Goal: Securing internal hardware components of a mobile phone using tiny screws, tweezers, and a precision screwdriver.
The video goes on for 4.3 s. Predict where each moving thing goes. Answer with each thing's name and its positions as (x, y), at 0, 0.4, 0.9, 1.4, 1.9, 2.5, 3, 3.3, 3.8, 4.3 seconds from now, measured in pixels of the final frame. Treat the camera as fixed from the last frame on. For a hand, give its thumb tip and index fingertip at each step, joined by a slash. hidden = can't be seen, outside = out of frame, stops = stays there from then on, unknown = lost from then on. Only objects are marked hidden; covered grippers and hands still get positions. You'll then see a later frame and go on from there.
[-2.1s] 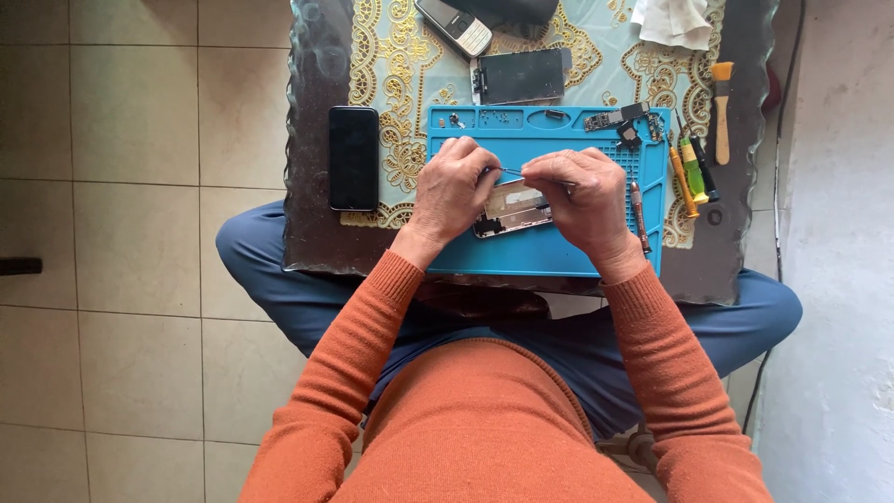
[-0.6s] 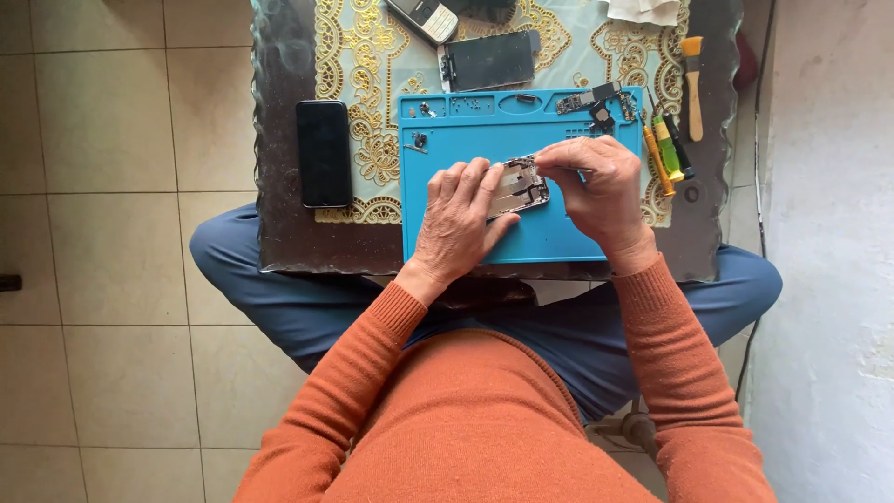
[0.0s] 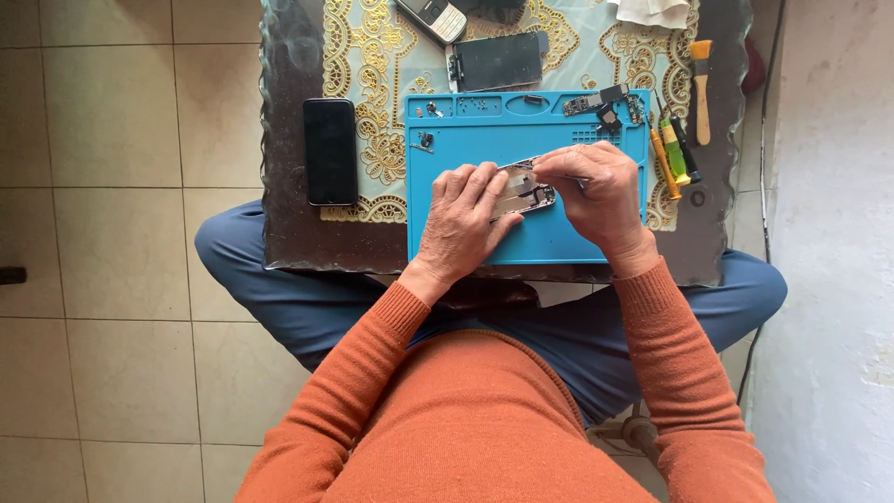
left hand: (523, 213)/(504, 175) (524, 213)/(504, 175) (524, 213)/(504, 177) (511, 168)/(506, 167) (506, 166)/(503, 171) (506, 169)/(502, 172) stops

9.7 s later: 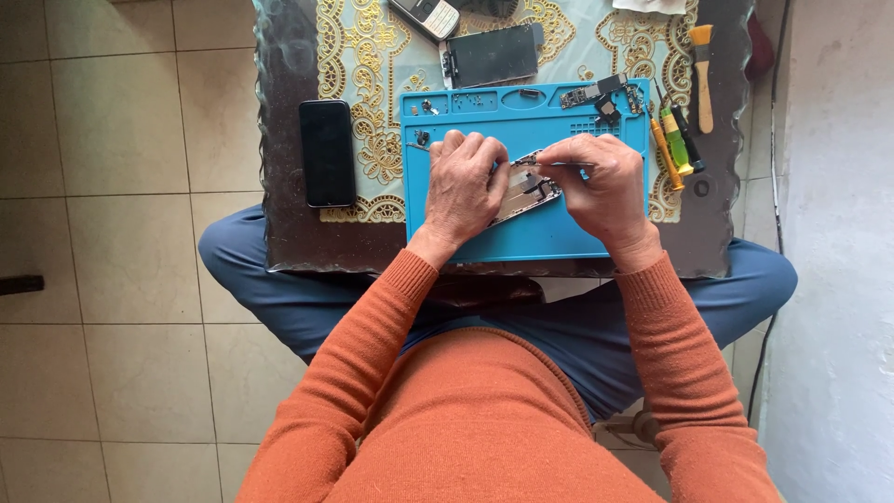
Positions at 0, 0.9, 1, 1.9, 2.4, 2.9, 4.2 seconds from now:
opened phone chassis: (511, 190) (511, 190) (510, 190) (513, 190) (514, 191) (512, 192) (480, 199)
metal tweezers: (556, 165) (555, 169) (554, 169) (556, 167) (644, 187) (654, 223) (578, 180)
left hand: (507, 162)/(500, 166) (505, 161)/(504, 166) (506, 163)/(504, 166) (506, 163)/(503, 170) (505, 165)/(503, 170) (516, 171)/(510, 166) (480, 174)/(476, 171)
right hand: (539, 159)/(539, 166) (535, 165)/(537, 169) (536, 165)/(536, 169) (535, 160)/(537, 166) (616, 177)/(631, 178) (634, 210)/(648, 212) (579, 175)/(560, 177)

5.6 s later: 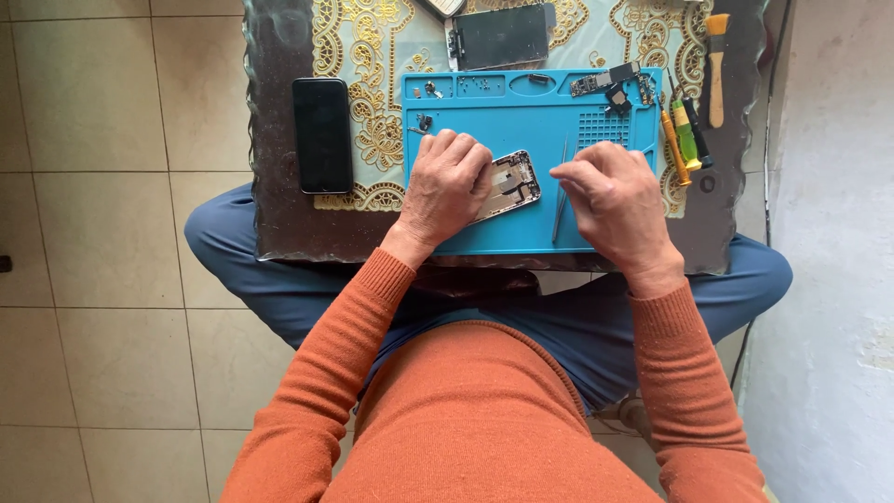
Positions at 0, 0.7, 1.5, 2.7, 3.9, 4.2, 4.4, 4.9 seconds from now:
left hand: (485, 159)/(481, 169) (487, 160)/(481, 169) (488, 162)/(482, 170) (509, 155)/(507, 162) (510, 153)/(505, 160) (508, 152)/(503, 160) (507, 154)/(506, 157) (506, 158)/(501, 163)
right hand: (566, 177)/(557, 179) (518, 158)/(518, 165) (514, 157)/(530, 169) (548, 170)/(544, 165) (522, 156)/(525, 157) (524, 154)/(529, 161) stops

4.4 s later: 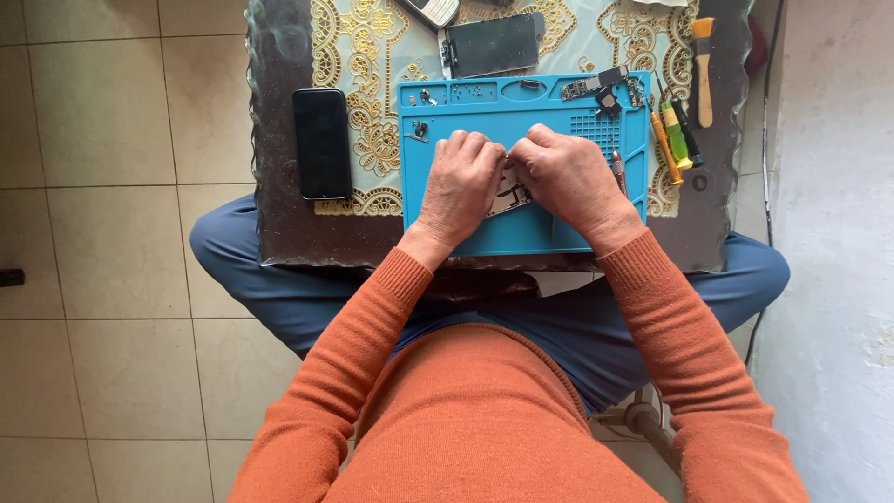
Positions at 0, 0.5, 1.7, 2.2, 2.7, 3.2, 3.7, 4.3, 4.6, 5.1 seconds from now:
metal tweezers: (552, 224) (552, 224) (552, 224) (553, 180) (578, 174) (570, 181) (583, 193) (578, 212) (583, 214) (590, 216)
left hand: (500, 156)/(498, 160) (499, 161)/(494, 166) (445, 202)/(433, 176) (457, 221)/(439, 185) (463, 220)/(443, 175) (461, 223)/(443, 174) (456, 214)/(439, 179) (490, 171)/(484, 176) stops
right hand: (517, 156)/(524, 165) (516, 157)/(526, 164) (549, 158)/(545, 157) (558, 202)/(569, 212) (582, 199)/(589, 206) (589, 195)/(594, 198) (598, 194)/(609, 202) (564, 202)/(564, 195) (572, 205)/(570, 198) (579, 203)/(576, 196)

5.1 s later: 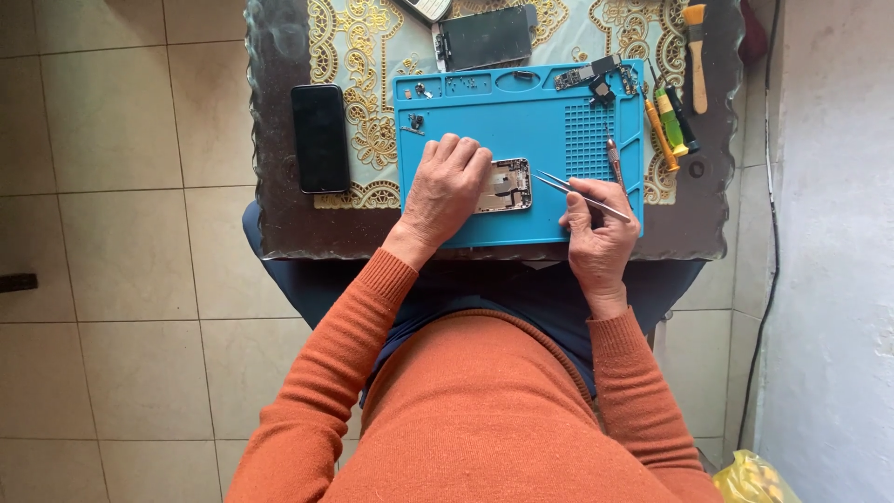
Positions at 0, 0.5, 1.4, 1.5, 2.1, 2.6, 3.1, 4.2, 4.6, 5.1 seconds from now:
metal tweezers: (584, 197) (583, 199) (586, 196) (588, 197) (535, 158) (452, 128) (463, 131) (506, 146) (514, 146) (507, 150)
small thin metal bracket: (412, 131) (412, 131) (412, 131) (412, 131) (412, 131) (412, 131) (412, 131) (463, 141) stops
left hand: (484, 158)/(481, 168) (486, 157)/(483, 170) (449, 206)/(438, 183) (459, 216)/(444, 185) (455, 210)/(438, 184) stops
right hand: (575, 189)/(573, 182) (574, 191)/(572, 183) (577, 190)/(576, 183) (578, 190)/(576, 185) (520, 153)/(520, 147) (445, 126)/(440, 123) (454, 130)/(450, 127) (498, 143)/(494, 142) (505, 143)/(502, 140) (494, 147)/(490, 142)

